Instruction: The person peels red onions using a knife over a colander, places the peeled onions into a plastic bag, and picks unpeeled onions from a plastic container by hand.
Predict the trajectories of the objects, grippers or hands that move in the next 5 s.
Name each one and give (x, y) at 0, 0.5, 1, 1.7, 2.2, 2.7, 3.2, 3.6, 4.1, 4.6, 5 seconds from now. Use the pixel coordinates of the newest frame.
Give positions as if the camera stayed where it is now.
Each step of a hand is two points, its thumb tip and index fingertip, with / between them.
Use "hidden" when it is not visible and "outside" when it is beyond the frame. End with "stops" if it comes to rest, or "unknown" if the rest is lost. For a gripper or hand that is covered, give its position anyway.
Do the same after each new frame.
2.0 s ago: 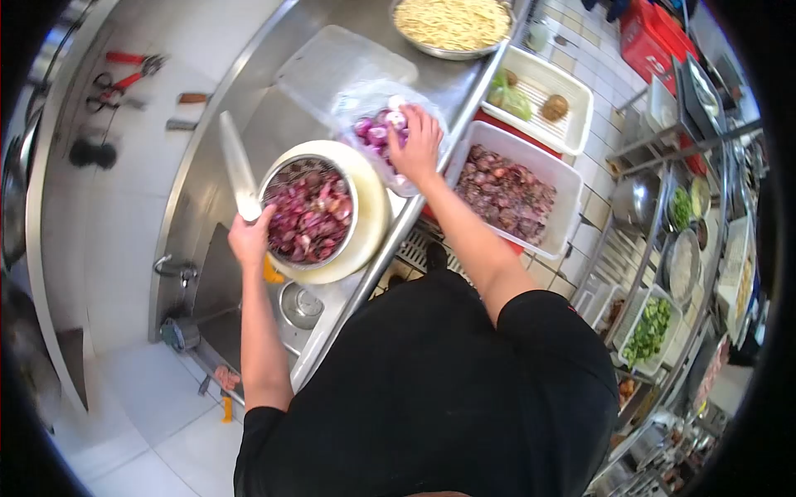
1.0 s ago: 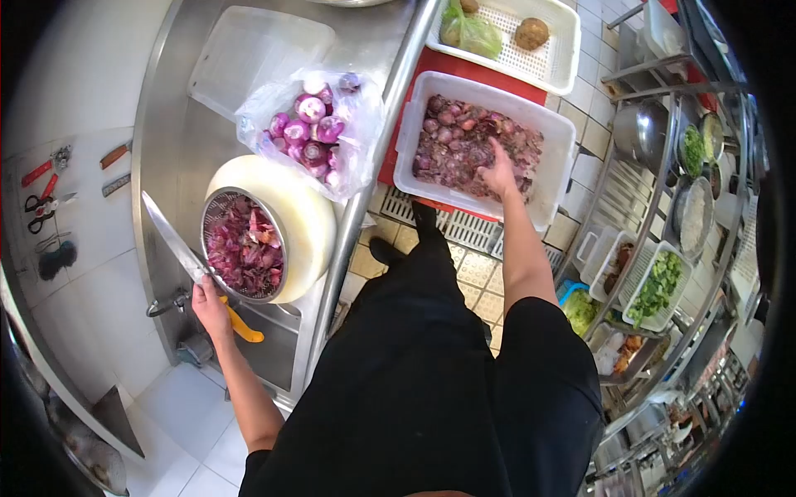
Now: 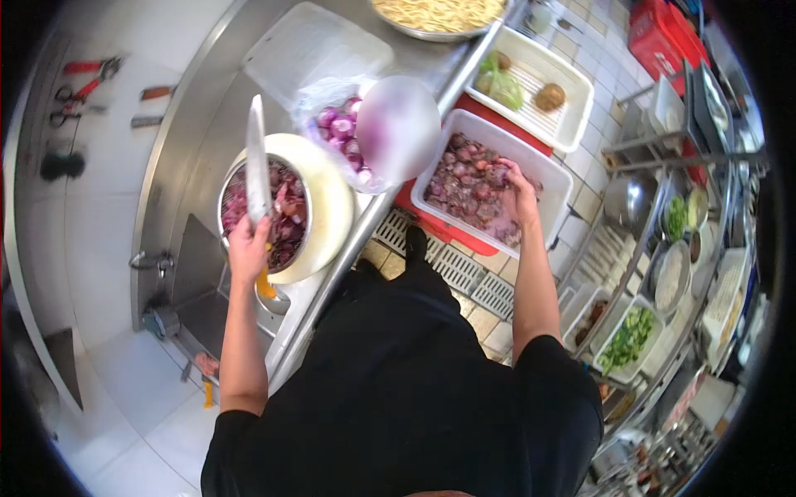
large knife with yellow handle: (259, 199) (260, 187) (207, 229) (197, 224) (198, 209) (210, 210) (205, 200) stops
red onion: (505, 173) (297, 196) (236, 226) (231, 217) (217, 216) (254, 185) (242, 205) (237, 196) (234, 197) (233, 201) (236, 210)
left hand: (266, 218)/(267, 219) (293, 223)/(266, 200) (231, 254)/(219, 239) (212, 243)/(215, 243) (200, 215)/(220, 211) (234, 234)/(215, 228) (233, 231)/(214, 215) (228, 224)/(213, 216) (223, 225)/(215, 222) (219, 228)/(215, 229) (215, 229)/(218, 225)
right hand: (507, 169)/(499, 163) (299, 173)/(281, 182) (239, 208)/(225, 216) (224, 202)/(219, 209) (216, 217)/(211, 204) (244, 187)/(249, 171) (239, 173)/(231, 200) (237, 176)/(226, 191) (234, 179)/(227, 186) (230, 181)/(226, 191) (225, 190)/(218, 203)

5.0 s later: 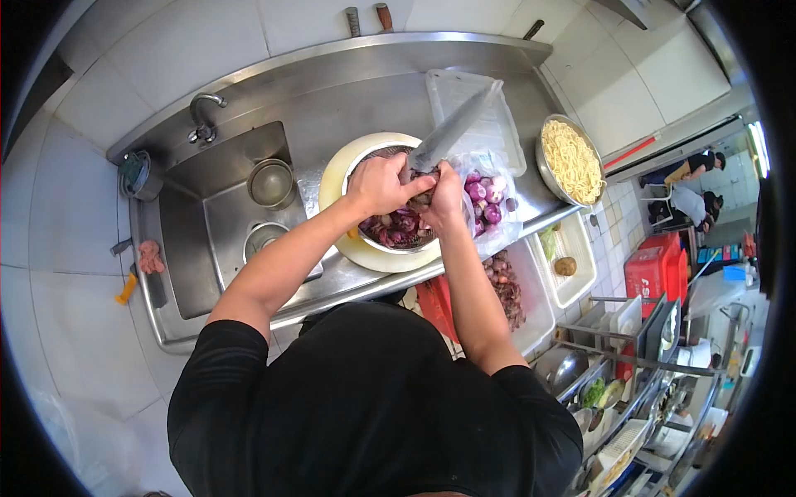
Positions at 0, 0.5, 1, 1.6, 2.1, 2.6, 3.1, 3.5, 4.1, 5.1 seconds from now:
large knife with yellow handle: (429, 152) (418, 150) (408, 148) (389, 147) (423, 156) (432, 161) (428, 152) (428, 155) (424, 151) (442, 197)
red onion: (424, 181) (423, 176) (434, 168) (446, 167) (432, 183) (434, 188) (431, 184) (434, 184) (433, 183) (448, 167)
left hand: (433, 183)/(402, 176) (421, 175)/(411, 169) (419, 173)/(397, 175) (403, 176)/(366, 160) (422, 197)/(393, 165) (421, 189)/(393, 168) (421, 194)/(411, 157) (420, 187)/(396, 168) (421, 193)/(406, 166) (428, 213)/(414, 203)
right hand: (433, 162)/(415, 161) (434, 156)/(411, 159) (433, 170)/(432, 158) (449, 169)/(452, 152) (442, 170)/(431, 165) (442, 172)/(435, 169) (443, 168)/(434, 166) (442, 168)/(436, 167) (447, 167)/(437, 165) (463, 166)/(449, 160)

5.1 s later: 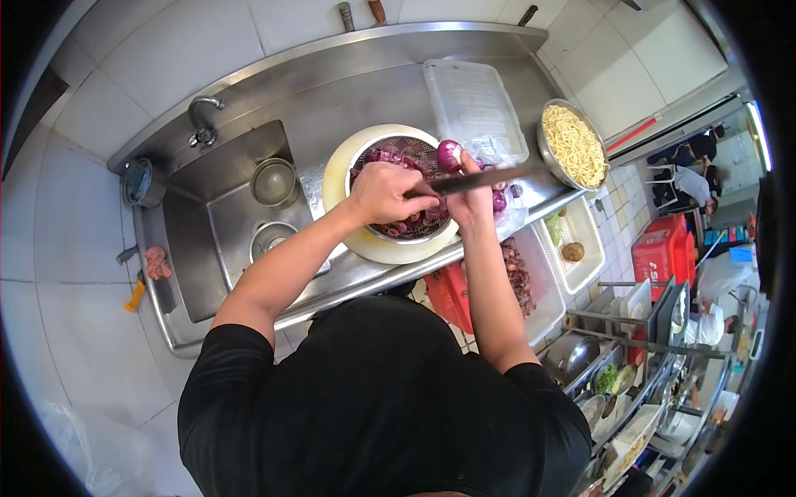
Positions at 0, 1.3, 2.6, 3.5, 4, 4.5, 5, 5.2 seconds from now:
large knife with yellow handle: (445, 185) (427, 135) (434, 146) (403, 134) (401, 140) (434, 161) (428, 147) (423, 148)
red onion: (449, 155) (446, 157) (454, 161) (445, 172) (441, 177) (437, 190) (443, 176) (439, 182)
left hand: (432, 202)/(417, 193) (434, 165)/(417, 154) (420, 176)/(410, 169) (418, 160)/(399, 148) (415, 168)/(396, 154) (425, 192)/(401, 170) (423, 181)/(407, 169) (417, 185)/(404, 159)
right hand: (465, 153)/(450, 147) (452, 160)/(445, 142) (467, 157)/(458, 147) (432, 183)/(451, 155) (432, 195)/(442, 160) (426, 209)/(431, 163) (427, 190)/(440, 156) (429, 205)/(431, 161)

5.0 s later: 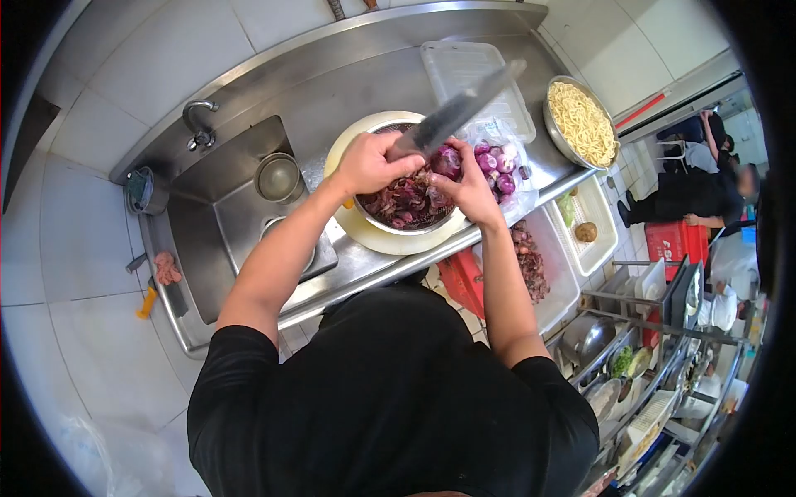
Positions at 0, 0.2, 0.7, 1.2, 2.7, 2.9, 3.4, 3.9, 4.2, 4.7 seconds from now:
large knife with yellow handle: (427, 134) (421, 135) (438, 154) (399, 125) (397, 126) (424, 136) (448, 141) (449, 144) (407, 120) (394, 132)
red onion: (445, 163) (441, 170) (432, 183) (446, 158) (459, 166) (456, 165) (461, 170) (461, 165) (466, 155) (489, 161)
left hand: (423, 170)/(406, 159) (417, 175)/(402, 148) (420, 175)/(397, 163) (402, 150)/(396, 153) (412, 152)/(385, 144) (436, 177)/(424, 149) (459, 181)/(443, 158) (443, 185)/(436, 168) (416, 146)/(404, 141) (397, 152)/(370, 156)
right hand: (428, 179)/(441, 142) (431, 195)/(431, 148) (438, 198)/(427, 167) (460, 160)/(443, 143) (479, 148)/(455, 145) (476, 148)/(450, 143) (474, 152)/(450, 143) (482, 144)/(462, 133) (489, 149)/(464, 142) (508, 154)/(494, 151)

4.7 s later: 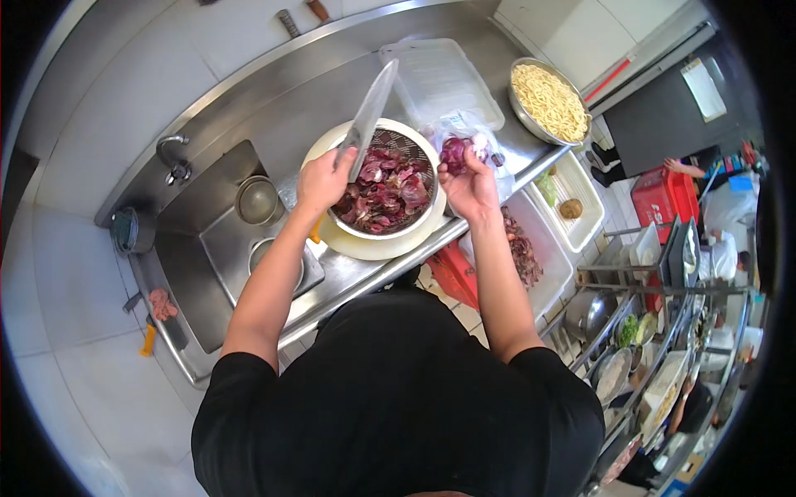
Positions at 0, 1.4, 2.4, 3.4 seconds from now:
large knife with yellow handle: (358, 140) (373, 114) (403, 112) (394, 116)
left hand: (363, 159)/(338, 167) (379, 138)/(373, 145) (406, 134)/(401, 139) (396, 140)/(391, 144)
right hand: (473, 144)/(459, 143) (520, 168)/(525, 163) (523, 253)/(534, 252) (501, 231)/(510, 228)

